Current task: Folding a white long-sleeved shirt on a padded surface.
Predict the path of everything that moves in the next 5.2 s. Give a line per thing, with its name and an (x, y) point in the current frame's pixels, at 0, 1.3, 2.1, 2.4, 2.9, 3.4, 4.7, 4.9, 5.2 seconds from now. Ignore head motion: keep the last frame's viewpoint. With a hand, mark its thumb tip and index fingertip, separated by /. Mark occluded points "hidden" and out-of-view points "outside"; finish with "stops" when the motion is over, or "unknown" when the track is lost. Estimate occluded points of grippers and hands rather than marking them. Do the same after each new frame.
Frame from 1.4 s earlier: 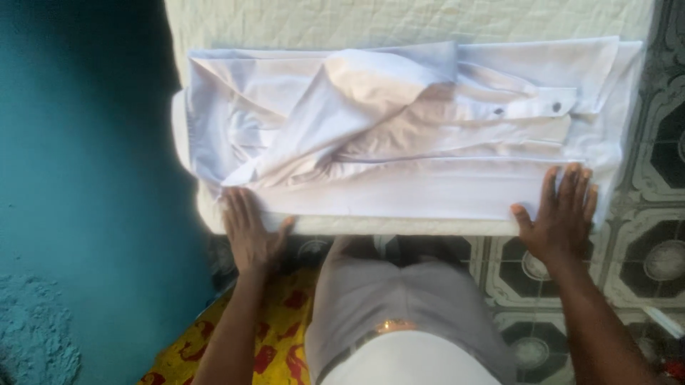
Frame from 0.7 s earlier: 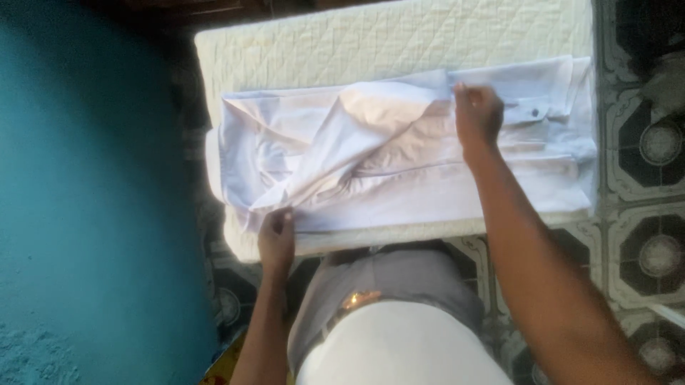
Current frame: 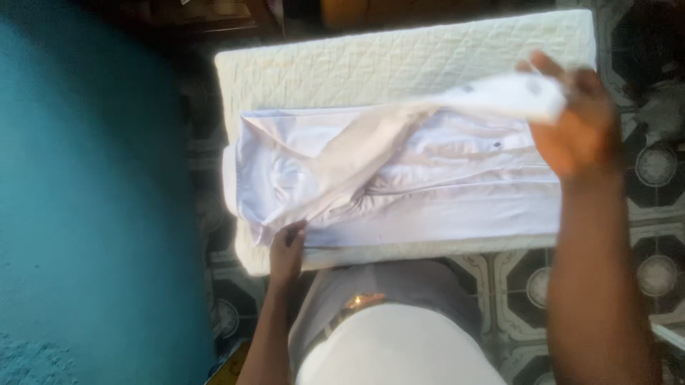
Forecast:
white long-sleeved shirt: (405, 173) (395, 179) (392, 175) (394, 179) (398, 181) (397, 179) (384, 177) (390, 172) (424, 152)
left hand: (301, 235)/(303, 226) (262, 249)/(261, 243) (347, 191)/(338, 186) (346, 189)/(339, 187) (309, 226)/(305, 217) (259, 227)/(276, 238) (403, 206)/(396, 200) (420, 192)/(414, 185) (470, 154)/(441, 108)
right hand: (555, 90)/(556, 92) (529, 204)/(541, 192) (467, 189)/(467, 183) (471, 186)/(472, 176) (510, 227)/(511, 217) (521, 216)/(523, 206) (502, 144)/(529, 132) (504, 137)/(527, 139) (469, 111)/(474, 103)

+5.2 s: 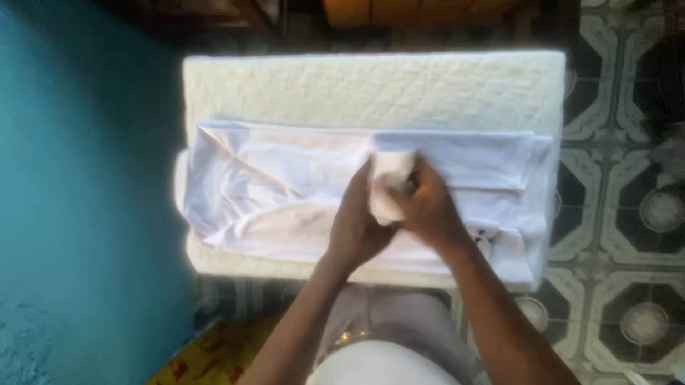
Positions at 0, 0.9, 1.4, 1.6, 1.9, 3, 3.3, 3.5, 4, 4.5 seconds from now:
white long-sleeved shirt: (362, 199) (357, 203) (347, 205) (346, 202) (346, 202) (350, 202) (347, 204) (346, 206) (350, 205) (344, 208)
left hand: (396, 213)/(367, 166) (138, 290)/(163, 277) (271, 217)/(268, 215) (345, 192)/(346, 186) (355, 186)/(354, 183) (365, 177)/(355, 149) (366, 180)/(344, 141) (366, 183)/(345, 142) (363, 190)/(346, 146) (362, 185)/(339, 144)
right hand: (390, 175)/(400, 163) (395, 244)/(397, 230) (501, 187)/(517, 184) (501, 177)/(520, 177) (496, 177)/(511, 178) (386, 174)/(398, 143) (370, 177)/(393, 141) (429, 172)/(465, 139) (364, 187)/(381, 151) (458, 168)/(492, 138)

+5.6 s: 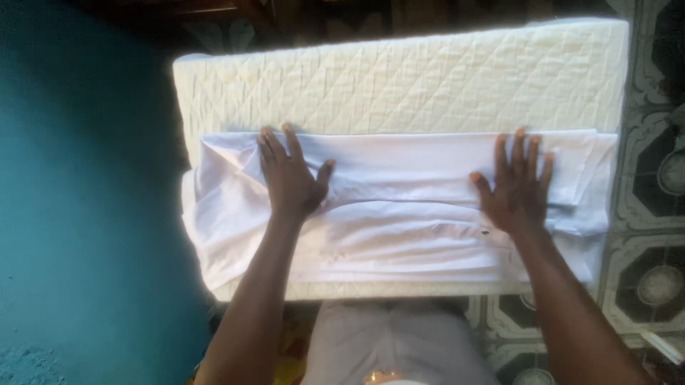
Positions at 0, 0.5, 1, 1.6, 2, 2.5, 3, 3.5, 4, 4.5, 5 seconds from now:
white long-sleeved shirt: (396, 205) (394, 202) (397, 206) (396, 210) (391, 203) (389, 189) (371, 219) (366, 217) (339, 225) (337, 227) (340, 223)
left hand: (330, 161)/(283, 124) (315, 197)/(311, 173) (400, 181)/(382, 146) (398, 186)/(384, 149) (244, 242)/(247, 238) (203, 277)/(213, 278) outside/(170, 357) outside outside outside outside
right hand: (471, 174)/(503, 135) (502, 184)/(529, 154) (425, 183)/(447, 142) (554, 169)/(602, 138) (497, 203)/(521, 172) (455, 244)/(458, 216) (438, 231)/(442, 209) (273, 199)/(253, 188) (258, 199)/(226, 193) (245, 179)/(223, 180) (250, 187)/(205, 179)

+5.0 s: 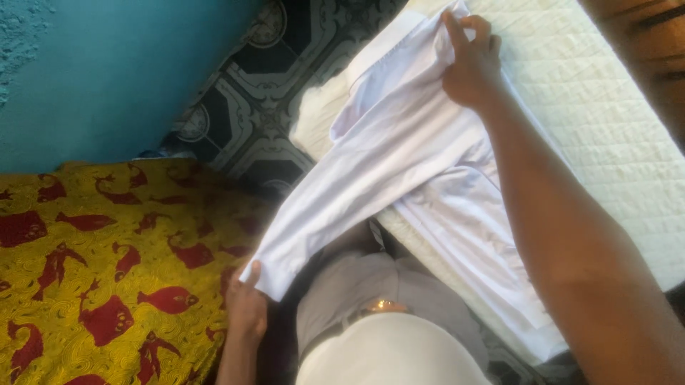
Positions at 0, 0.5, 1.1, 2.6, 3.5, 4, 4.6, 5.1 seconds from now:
white long-sleeved shirt: (471, 176) (498, 180) (514, 192) (523, 209) (528, 212) (521, 218) (515, 215) (510, 216)
left hand: (255, 266)/(250, 265) (322, 235)/(313, 226) (550, 97)/(533, 92) (523, 93)/(518, 86) (508, 81)/(494, 78) (570, 205)/(581, 140) (546, 144)/(549, 78) (547, 153)/(574, 78)
right hand: (462, 72)/(444, 21) (432, 140)/(427, 131) (652, 257)/(634, 240) (501, 249)/(495, 239) (487, 221)/(477, 219) (585, 231)/(637, 234) (654, 292)/(664, 302) (656, 304)/(680, 308)

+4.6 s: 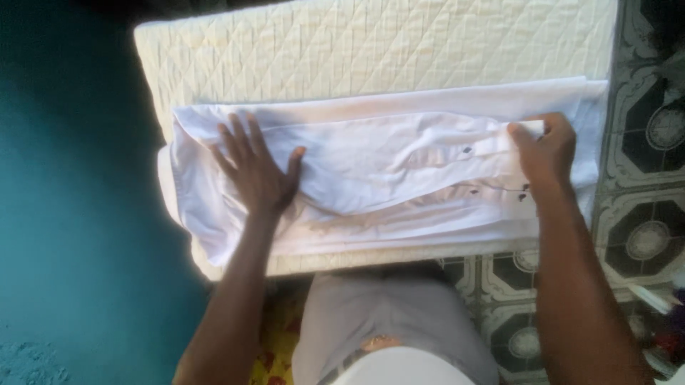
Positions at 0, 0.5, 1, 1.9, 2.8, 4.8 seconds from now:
white long-sleeved shirt: (385, 171) (384, 177) (385, 178) (383, 183) (357, 180) (312, 192)
left hand: (302, 150)/(250, 118) (306, 158)/(254, 108) (280, 133)/(224, 106) (360, 180)/(335, 147) (217, 270)/(200, 271) (201, 257)/(188, 260)
right hand: (512, 132)/(530, 129) (526, 137)/(546, 121) (468, 142)/(509, 107) (351, 163)/(356, 124) (216, 170)/(224, 166) (183, 140)/(170, 120)

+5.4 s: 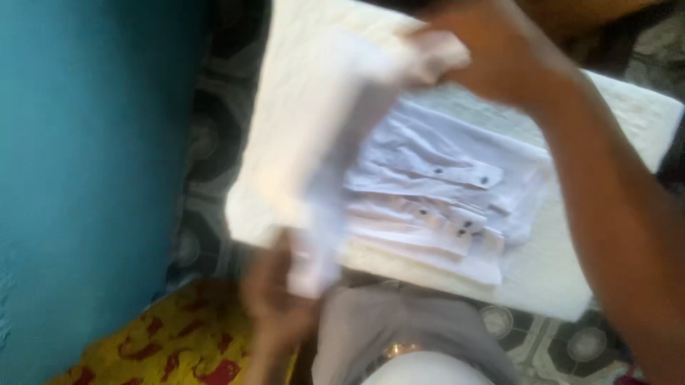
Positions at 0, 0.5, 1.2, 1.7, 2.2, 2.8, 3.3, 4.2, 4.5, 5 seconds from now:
white long-sleeved shirt: (369, 166) (451, 190) (459, 194) (488, 202) (481, 200) (494, 200) (474, 207) stops
left hand: (327, 272)/(311, 247) (508, 277)/(522, 269) (490, 266)/(494, 257) (469, 223)/(469, 200) (561, 151)/(555, 146) (542, 154)/(554, 139) (459, 193)/(453, 145) (457, 177)/(445, 133) (453, 176)/(440, 132) (453, 174)/(442, 128)
right hand: (410, 74)/(401, 54) (561, 167)/(551, 158) (585, 150)/(595, 140) (570, 175)/(573, 170) (506, 276)/(506, 284) (528, 272)/(542, 277) (551, 215)/(554, 207) (589, 211)/(594, 200) (580, 216)/(597, 194) (581, 208)/(614, 209)

